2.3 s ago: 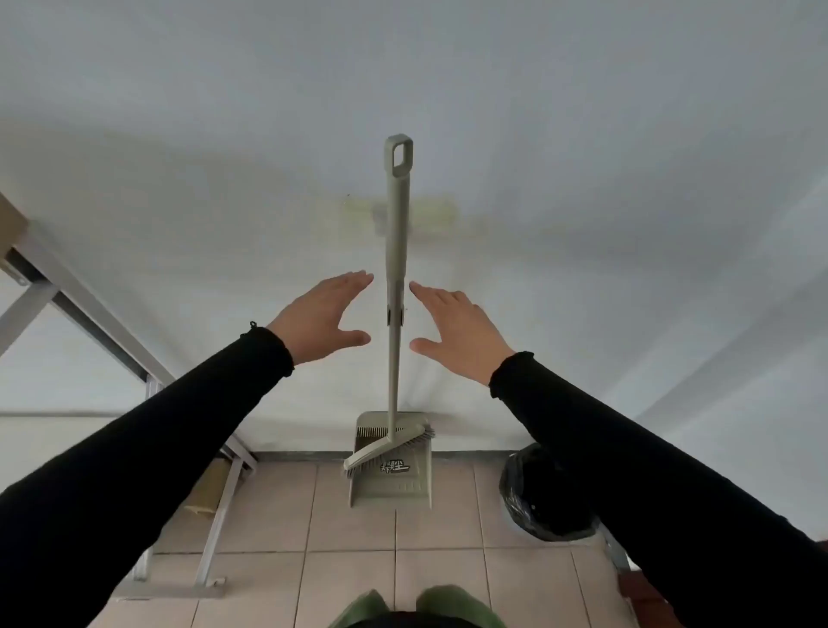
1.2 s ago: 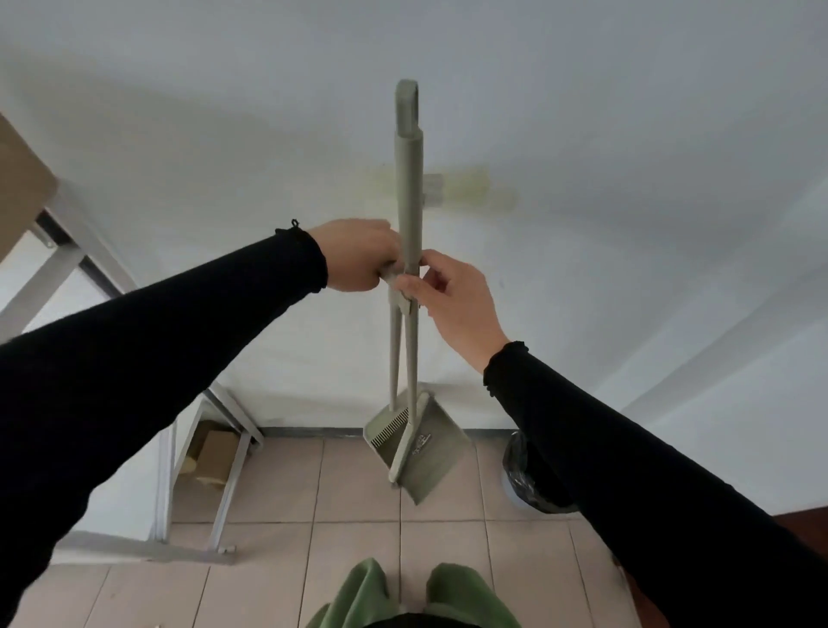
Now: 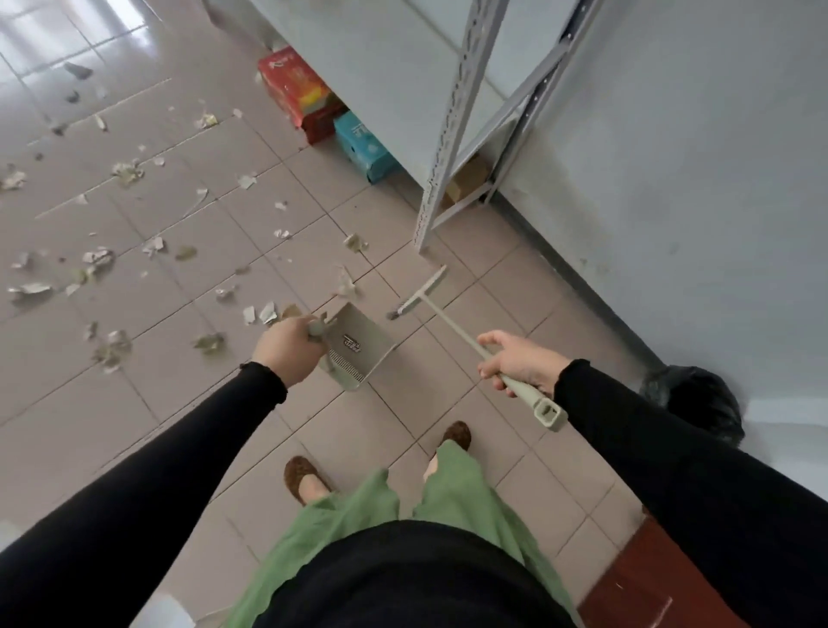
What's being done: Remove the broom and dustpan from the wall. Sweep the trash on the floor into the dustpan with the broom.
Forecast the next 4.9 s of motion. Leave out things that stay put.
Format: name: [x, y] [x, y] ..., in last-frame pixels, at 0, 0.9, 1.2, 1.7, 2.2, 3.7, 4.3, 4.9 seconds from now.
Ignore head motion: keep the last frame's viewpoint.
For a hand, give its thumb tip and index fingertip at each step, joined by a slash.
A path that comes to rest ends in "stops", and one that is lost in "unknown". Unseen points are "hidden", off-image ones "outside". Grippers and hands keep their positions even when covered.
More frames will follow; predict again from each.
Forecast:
grey-green long-handled broom: [463, 334] [369, 241] [366, 286] [355, 318] [319, 324] [213, 366] [143, 403] [113, 420]
grey-green long-handled dustpan: [353, 346] [298, 287] [297, 285] [292, 299] [232, 350] [144, 398] [99, 406] [79, 413]
left hand: [319, 340]/[321, 348] [266, 258]/[262, 267] [276, 254]/[263, 259] [258, 292]/[258, 297] [152, 386]/[156, 383] [22, 435]/[34, 433] outside outside
right hand: [486, 370]/[479, 339] [392, 272]/[388, 271] [420, 311]/[409, 302] [401, 353]/[395, 334] [341, 369]/[348, 347] [250, 406]/[247, 385] [182, 420]/[178, 419] [158, 443]/[157, 433]

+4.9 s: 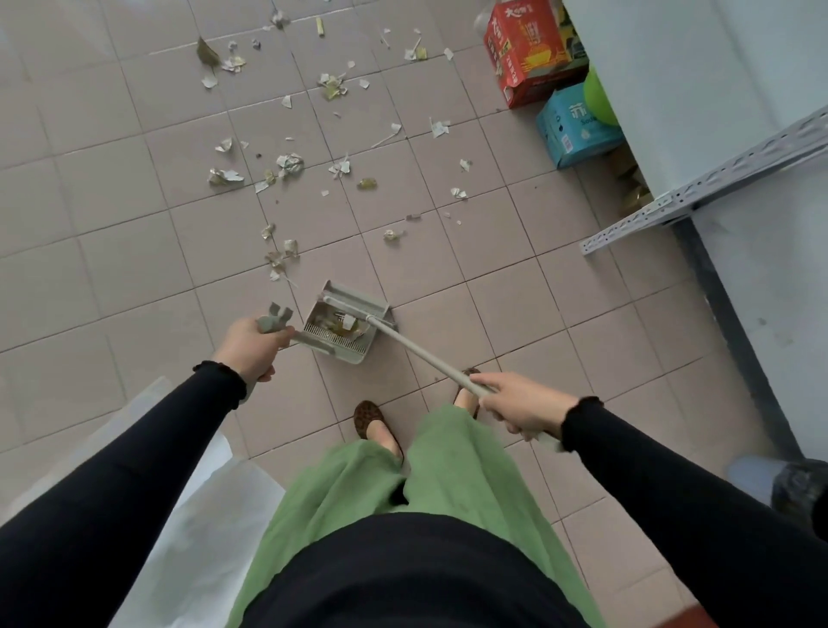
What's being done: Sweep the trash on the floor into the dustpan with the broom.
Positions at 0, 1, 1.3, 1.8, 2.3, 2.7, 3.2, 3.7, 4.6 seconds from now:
grey-green long-handled broom: [427, 356] [311, 228] [305, 233] [299, 263] [437, 219] [425, 212] [384, 209] [423, 177] [478, 137]
grey-green long-handled dustpan: [342, 326] [234, 254] [219, 257] [200, 249] [299, 190] [338, 171] [321, 156] [331, 111] [417, 82]
left hand: [289, 331]/[292, 337] [165, 271]/[169, 280] [159, 280]/[163, 290] [160, 263]/[166, 273] [257, 183]/[257, 190] [302, 146]/[299, 156] [288, 141]/[287, 150] [300, 100]/[297, 108] [401, 61]/[390, 72]
right hand: [490, 399]/[468, 384] [354, 236]/[351, 245] [361, 253]/[345, 250] [349, 318]/[345, 297] [453, 274]/[460, 258] [437, 261]/[428, 261] [392, 260]/[396, 250] [422, 230]/[435, 219] [515, 177]/[508, 171]

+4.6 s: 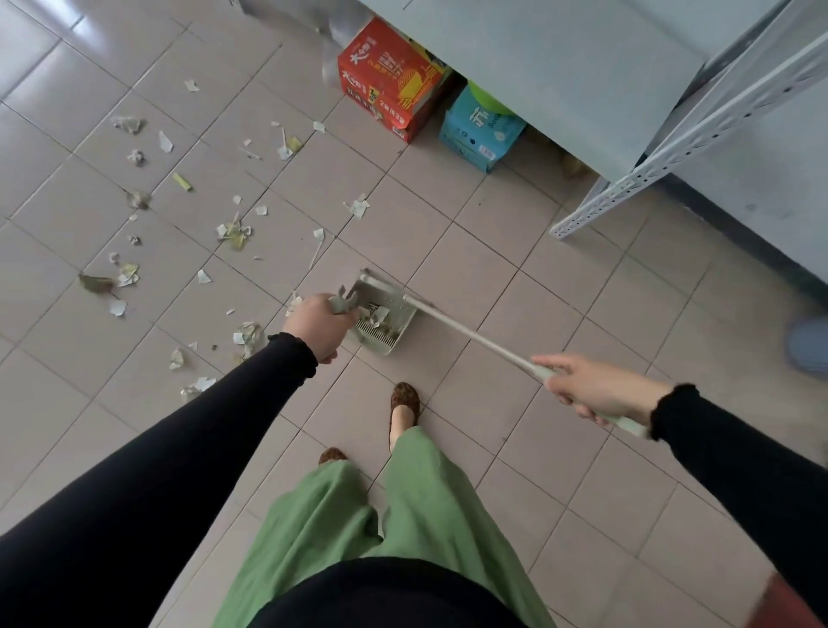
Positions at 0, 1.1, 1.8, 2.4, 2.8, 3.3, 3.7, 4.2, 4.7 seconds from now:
grey-green long-handled broom: [479, 338] [339, 425] [279, 416] [217, 559] [213, 599] [193, 589] outside [25, 521] [21, 594]
grey-green long-handled dustpan: [382, 316] [190, 500] [112, 537] [92, 554] [83, 562] outside outside outside outside
left hand: [354, 310]/[349, 323] [122, 549]/[134, 534] [39, 571]/[46, 571] [36, 574]/[41, 576] [24, 598]/[31, 597] outside outside outside outside
right hand: [553, 382]/[529, 356] [362, 512]/[373, 487] [296, 473]/[304, 442] outside/[255, 595] outside outside/[231, 622] outside [68, 577]/[78, 540] outside/[89, 596]

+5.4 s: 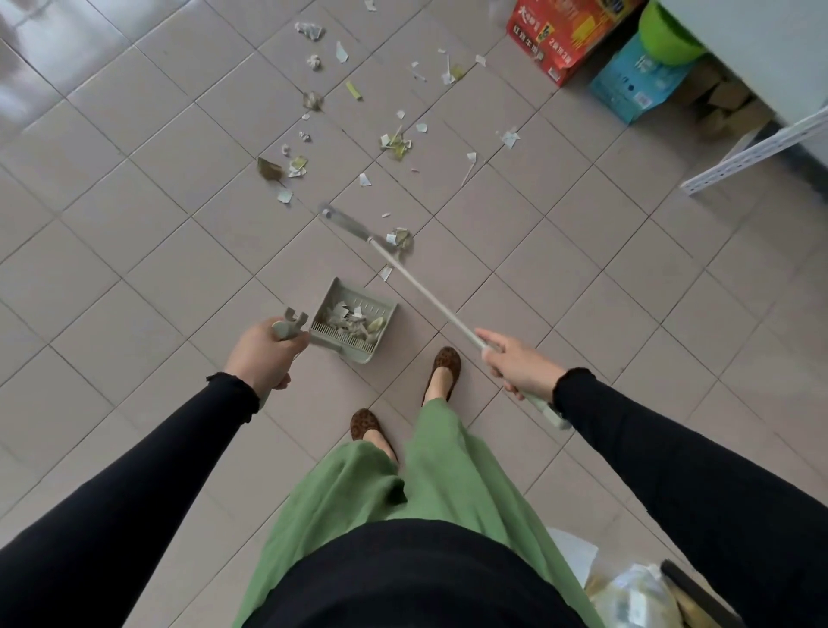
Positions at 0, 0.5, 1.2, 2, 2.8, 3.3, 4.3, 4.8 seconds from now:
grey-green long-handled broom: [431, 297] [473, 302] [485, 343] [580, 178] [580, 115] [586, 112] [497, 123] [439, 178]
grey-green long-handled dustpan: [353, 321] [384, 298] [397, 298] [483, 135] [523, 79] [529, 77] [373, 145] [343, 146]
left hand: [303, 338]/[301, 341] [340, 299]/[340, 304] [348, 309]/[348, 309] [446, 139]/[444, 141] [491, 63]/[487, 69] [492, 67]/[488, 73] [323, 152]/[324, 153] [297, 152]/[297, 158]
right hand: [488, 353]/[476, 328] [528, 341]/[507, 330] [550, 386]/[527, 367] [610, 229]/[602, 220] [613, 154]/[598, 156] [623, 149]/[605, 149] [519, 166]/[512, 163] [497, 213]/[486, 204]

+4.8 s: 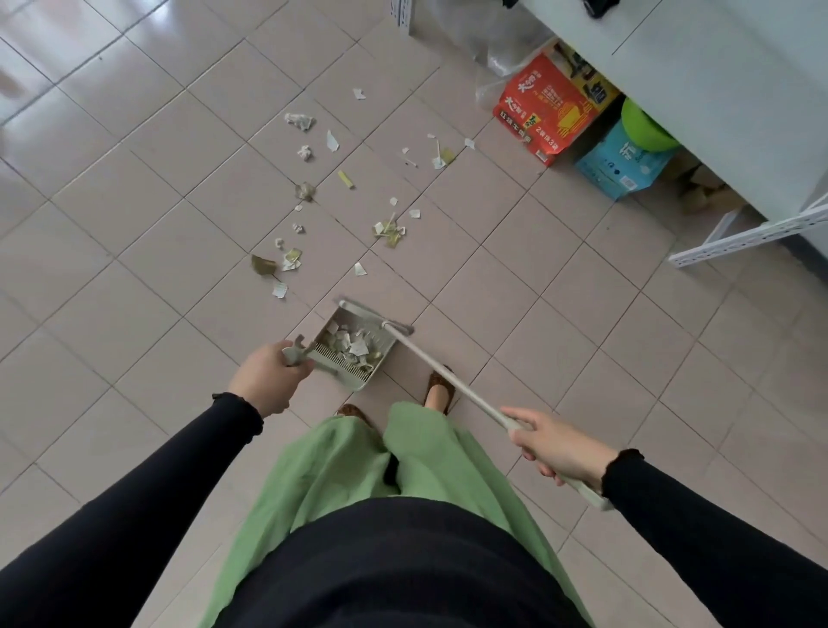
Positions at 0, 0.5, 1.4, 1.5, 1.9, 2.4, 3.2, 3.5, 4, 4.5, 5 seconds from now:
grey-green long-handled broom: [452, 378] [395, 313] [289, 264] [284, 274] [309, 303] [321, 337] [303, 136] [314, 182] [284, 202] [391, 184] [376, 223]
grey-green long-handled dustpan: [352, 346] [321, 335] [231, 343] [229, 340] [217, 333] [220, 327] [248, 187] [240, 182] [219, 185] [246, 168] [293, 158]
left hand: [306, 361]/[306, 364] [275, 335]/[275, 342] [167, 369]/[175, 373] [158, 360]/[165, 363] [147, 341]/[154, 342] [154, 348]/[160, 353] [179, 191]/[184, 192] [174, 174]/[180, 179] [157, 187]/[164, 190] [193, 160]/[201, 166] [269, 143]/[259, 146]
right hand: [515, 432]/[501, 405] [430, 356]/[424, 362] [327, 297]/[324, 305] [324, 303]/[324, 313] [374, 331]/[357, 325] [387, 365]/[371, 349] [322, 170]/[325, 179] [363, 198]/[353, 209] [326, 235]/[322, 232] [404, 237]/[407, 233] [415, 263]/[412, 258]

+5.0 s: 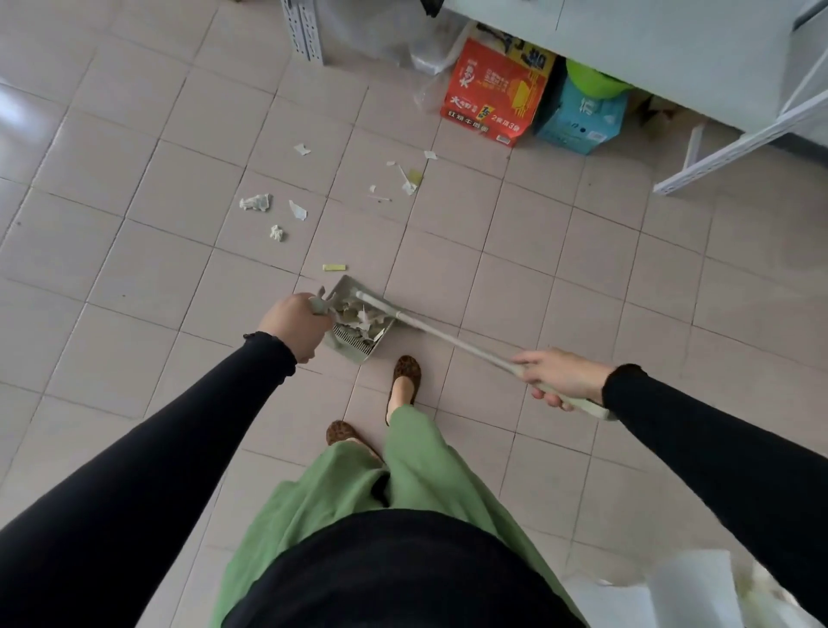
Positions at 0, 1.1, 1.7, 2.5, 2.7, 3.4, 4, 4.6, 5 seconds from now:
grey-green long-handled broom: [458, 342] [391, 251] [306, 294] [290, 300] [307, 311] [298, 385] [301, 402] [278, 192] [252, 124]
grey-green long-handled dustpan: [357, 320] [284, 279] [204, 259] [196, 281] [182, 313] [213, 462] [215, 419] [197, 265] [214, 200]
left hand: [326, 315]/[322, 325] [217, 296]/[225, 290] [156, 266]/[158, 273] [118, 307]/[131, 300] [83, 373]/[92, 353] [122, 537]/[131, 525] [141, 478]/[145, 469] [138, 300]/[145, 295] [160, 239]/[164, 238]
right hand: [524, 376]/[507, 362] [423, 305]/[419, 291] [348, 360]/[354, 343] [325, 378]/[334, 354] [346, 382]/[352, 356] [344, 435]/[337, 420] [366, 439]/[358, 412] [321, 238]/[320, 221] [296, 150]/[286, 152]

